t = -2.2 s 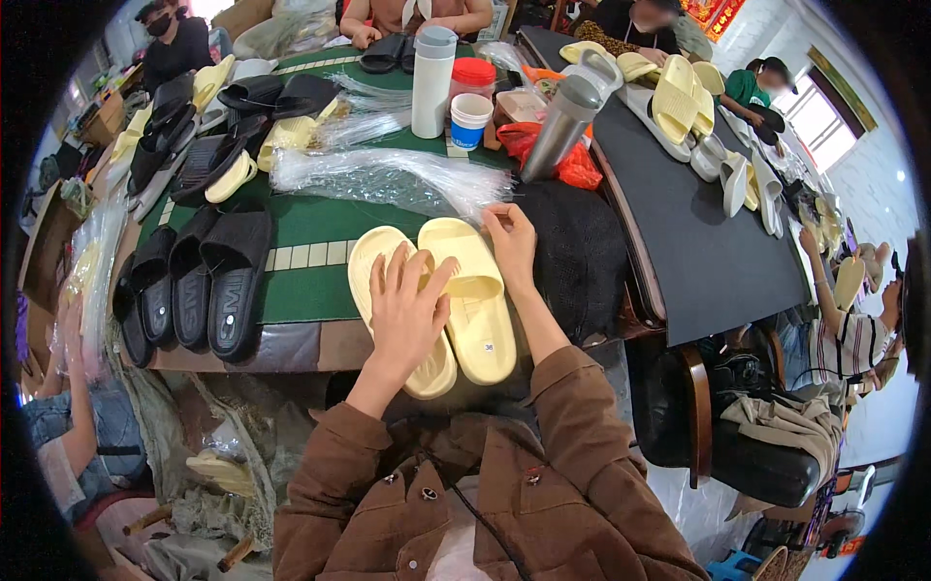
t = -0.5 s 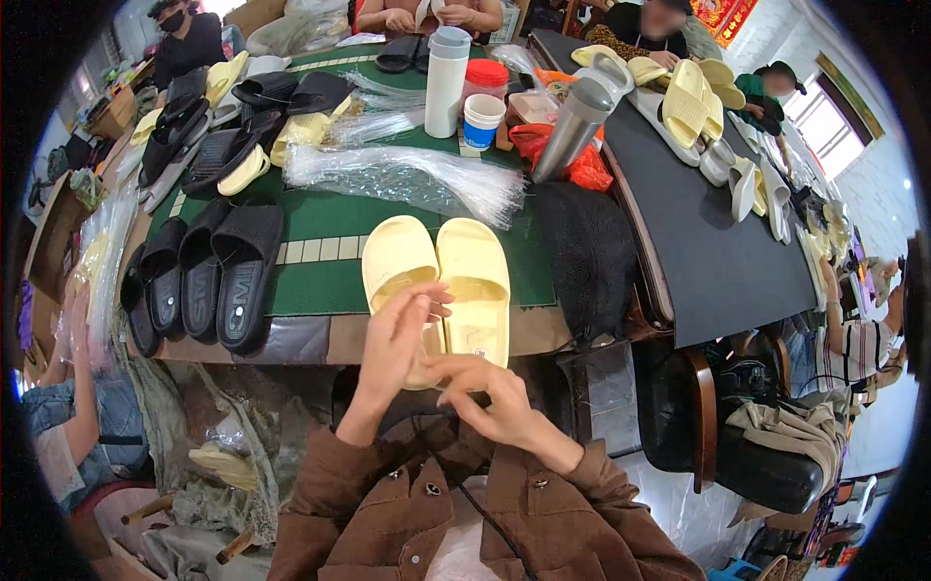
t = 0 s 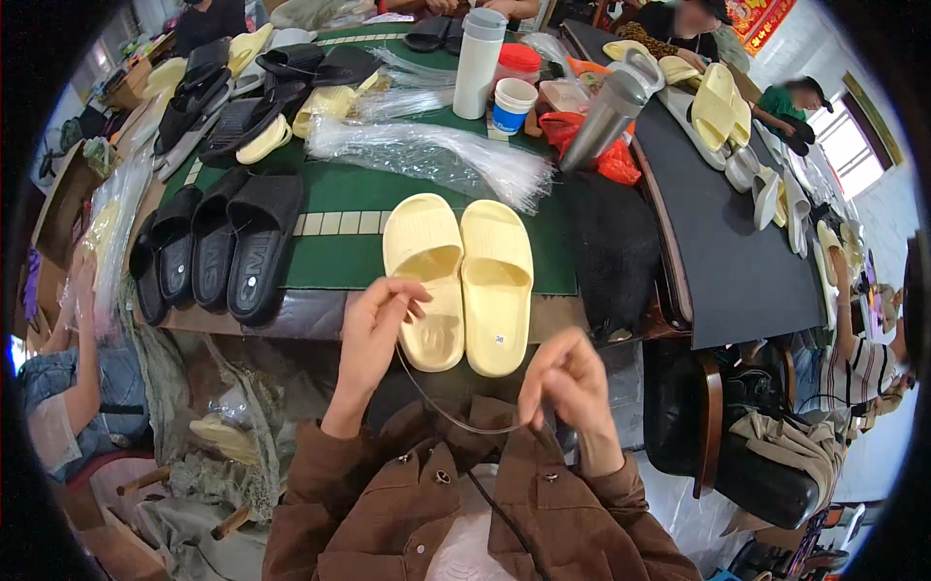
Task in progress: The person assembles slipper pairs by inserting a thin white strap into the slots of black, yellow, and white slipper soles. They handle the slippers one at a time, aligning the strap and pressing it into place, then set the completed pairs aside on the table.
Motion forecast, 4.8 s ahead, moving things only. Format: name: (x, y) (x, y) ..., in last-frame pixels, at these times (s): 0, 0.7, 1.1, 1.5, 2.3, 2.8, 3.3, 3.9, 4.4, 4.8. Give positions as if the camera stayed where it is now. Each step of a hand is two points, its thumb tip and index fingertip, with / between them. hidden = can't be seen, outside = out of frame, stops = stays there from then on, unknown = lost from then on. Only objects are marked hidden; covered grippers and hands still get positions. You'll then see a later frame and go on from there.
thin clear plastic tie: (451, 418) hidden hidden hidden hidden hidden (449, 195) (458, 188) (471, 177) (466, 180)
left hand: (403, 298)/(421, 292) (463, 308)/(428, 258) (477, 300)/(435, 238) (491, 333)/(448, 250) (473, 280)/(443, 241) (482, 274)/(447, 238) (480, 276)/(451, 245) (473, 262)/(458, 238) (470, 187)/(467, 177) (466, 190)/(461, 187)
right hand: (541, 373)/(539, 347) (495, 301)/(498, 274) (477, 269)/(476, 273) (471, 259)/(475, 264) (474, 276)/(479, 258) (507, 192)/(504, 182) (450, 178)/(451, 182) (471, 180)/(466, 169) (479, 176)/(478, 172) (475, 180)/(472, 174)

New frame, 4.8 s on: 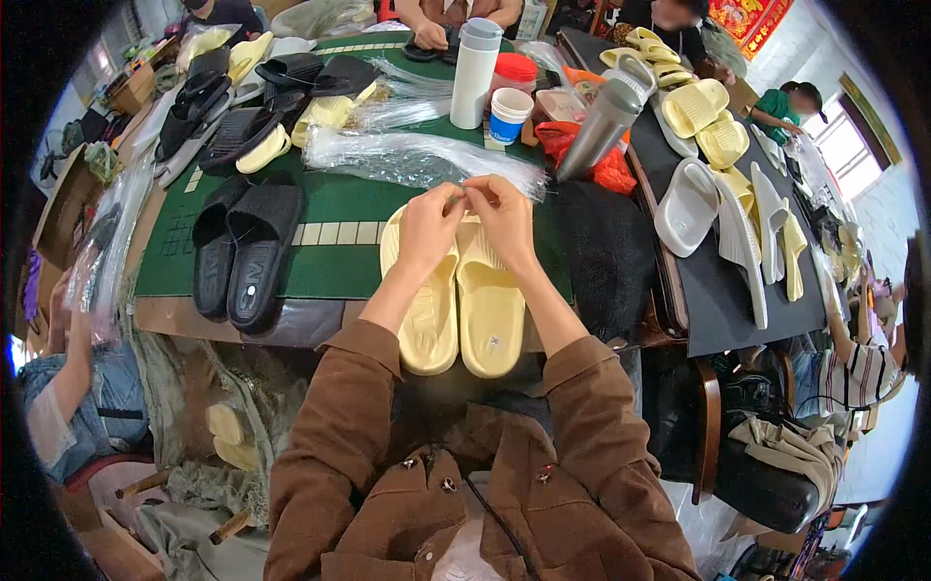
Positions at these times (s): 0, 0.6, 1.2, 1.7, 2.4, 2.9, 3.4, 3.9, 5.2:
pale yellow slipper: (422, 293) (422, 293) (422, 293) (422, 293) (422, 293) (422, 293) (422, 293) (419, 277) (234, 239)
pale yellow slipper with size sticker: (490, 295) (490, 295) (490, 295) (490, 295) (490, 295) (490, 295) (490, 295) (492, 291) (280, 242)
white slipper: (742, 244) (742, 244) (742, 244) (742, 244) (742, 244) (742, 244) (742, 243) (766, 247) (779, 227)
thin clear plastic tie: (463, 190) (454, 193) (453, 192) (457, 194) (551, 222) (667, 257) (725, 280) (712, 281) (635, 237)
left hand: (463, 200)/(458, 197) (451, 195)/(449, 193) (453, 199)/(454, 195) (454, 200)/(452, 190) (454, 207)/(455, 191) (455, 203)/(460, 192) (473, 296)/(487, 273) (478, 329)/(474, 282) (254, 261)/(259, 232)
right hand: (472, 190)/(468, 184) (465, 198)/(461, 195) (465, 198)/(459, 188) (464, 197)/(464, 194) (590, 191)/(585, 193) (753, 280)/(774, 274) (769, 311)/(740, 296) (776, 288)/(767, 272) (761, 282)/(782, 256)

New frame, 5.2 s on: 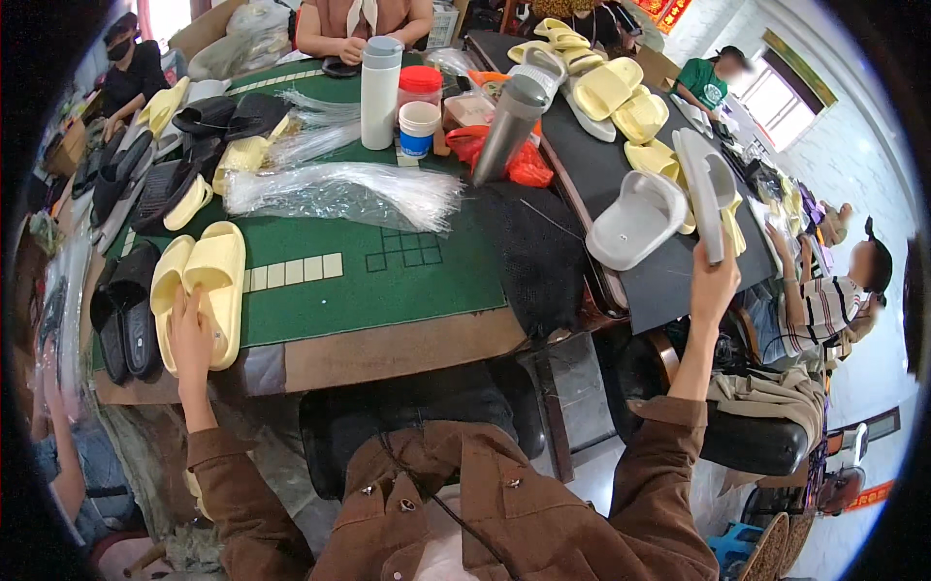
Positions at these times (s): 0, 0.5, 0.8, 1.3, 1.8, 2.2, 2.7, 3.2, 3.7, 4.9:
white slipper: (707, 189) (613, 202) (584, 202) (584, 202) (609, 205) (548, 236) (350, 303) (339, 309) (325, 329) (325, 329)
white slipper with size sticker: (636, 221) (636, 221) (636, 221) (653, 243) (648, 248) (585, 215) (399, 306) (401, 310) (404, 327) (404, 327)
thin clear plastic tie: (560, 227) (553, 216) hidden hidden hidden hidden (546, 274) hidden hidden hidden
left hand: (196, 317)/(195, 287) (196, 316)/(194, 285) (196, 319)/(193, 288) (198, 318)/(194, 286) (199, 315)/(197, 284) (192, 316)/(187, 291) (275, 296)/(273, 272) (406, 278)/(405, 236) (375, 310)/(388, 272) (379, 311)/(381, 269)
right hand: (698, 246)/(715, 217) (630, 247)/(636, 214) (621, 239)/(624, 213) (613, 218)/(625, 198) (640, 200)/(642, 200) (599, 218)/(599, 210) (392, 294)/(389, 272) (458, 264)/(438, 241) (643, 90)/(632, 56) (439, 213)/(439, 211)

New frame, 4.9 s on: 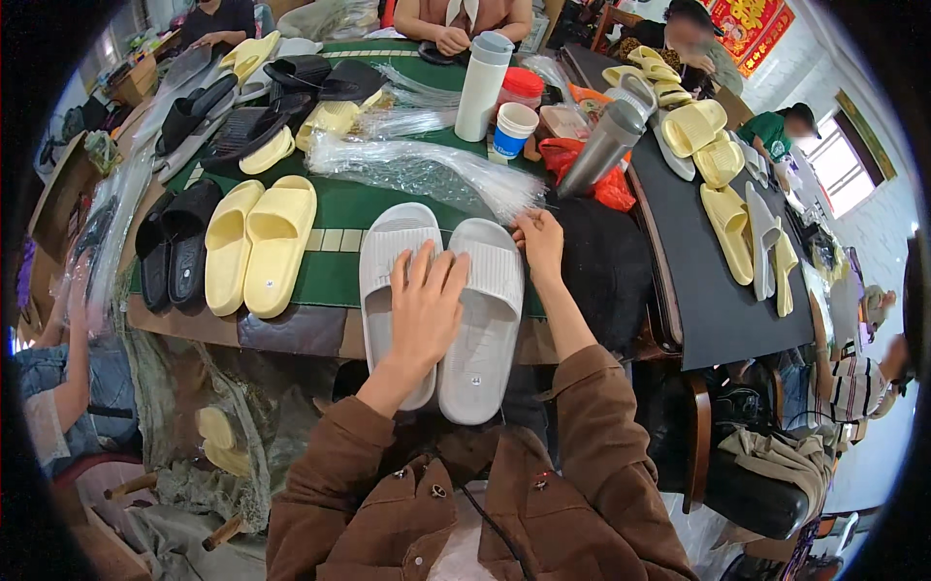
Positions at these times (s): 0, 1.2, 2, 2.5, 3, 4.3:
thin clear plastic tie: (516, 221) (532, 221) (524, 318) (511, 429) (538, 406) (477, 448)
left hand: (451, 297)/(464, 257) (387, 212)/(387, 193) (500, 337)/(523, 296) (509, 401)/(527, 342) (406, 329)/(441, 327) (450, 359)/(474, 359)
right hand: (521, 216)/(521, 213) (537, 217)/(530, 219) (521, 424)/(516, 425) (540, 480)/(530, 475) (576, 441)/(569, 437) (557, 384)/(546, 392)

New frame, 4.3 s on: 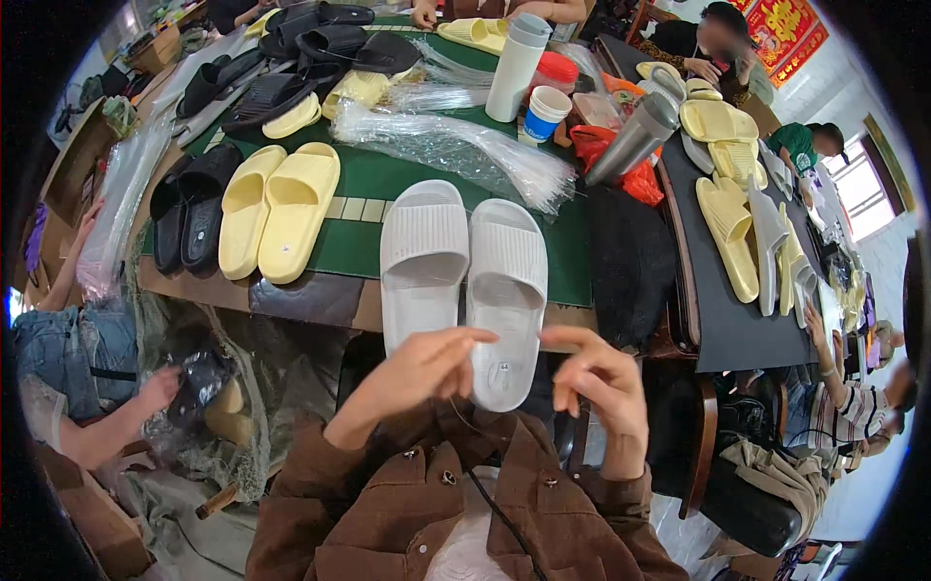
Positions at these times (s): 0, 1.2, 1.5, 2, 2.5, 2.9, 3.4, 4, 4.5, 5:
thin clear plastic tie: (487, 431) (464, 406) hidden hidden hidden (475, 192) (480, 187) (476, 183) (465, 175) (472, 186)
left hand: (467, 338)/(492, 339) (403, 339)/(411, 324) (441, 315)/(425, 291) (485, 331)/(444, 250) (481, 294)/(453, 254) (477, 279)/(453, 257) (481, 274)/(456, 256) (480, 279)/(457, 260) (479, 280)/(454, 257) (479, 298)/(453, 264)
right hand: (576, 372)/(563, 379) (557, 306)/(556, 280) (515, 325)/(513, 313) (493, 301)/(495, 285) (486, 283)/(489, 277) (503, 301)/(496, 270) (525, 201)/(518, 200) (508, 175)/(503, 174) (474, 168)/(476, 161) (478, 167)/(475, 176)

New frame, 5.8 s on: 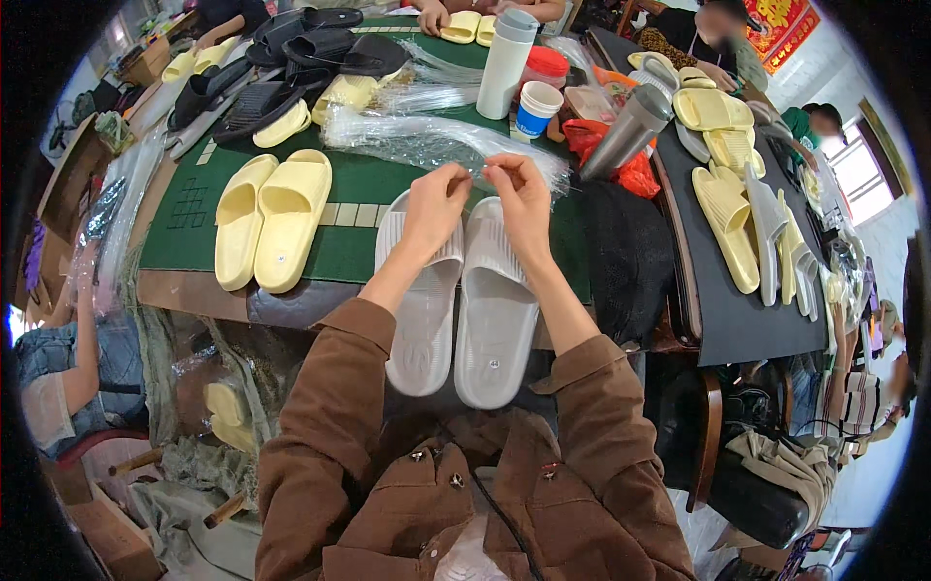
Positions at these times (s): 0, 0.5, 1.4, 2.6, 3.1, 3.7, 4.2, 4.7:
white slipper: (420, 296) (420, 296) (420, 296) (420, 296) (420, 296) (414, 281) (336, 242) (231, 224)
white slipper with size sticker: (496, 302) (496, 302) (496, 302) (496, 302) (496, 302) (500, 300) (413, 256) (287, 223)
ribbed yellow slipper: (726, 228) (726, 228) (726, 228) (726, 228) (725, 216) (711, 272) (711, 281) (718, 257)
thin clear plastic tie: (477, 179) (469, 180) (472, 178) (611, 217) (631, 259) (704, 402) hidden hidden
left hand: (470, 182)/(469, 179) (464, 185)/(463, 182) (468, 189)/(469, 181) (459, 199)/(461, 197) (472, 190)/(480, 179) (481, 339)/(479, 286) (386, 271)/(383, 231) (261, 232)/(258, 207)
right hand: (492, 168)/(490, 159) (481, 183)/(477, 178) (481, 178)/(473, 169) (700, 181)/(679, 171) (722, 214)/(716, 210) (722, 284)/(709, 289) (758, 274)/(755, 262) (728, 237)/(731, 220)

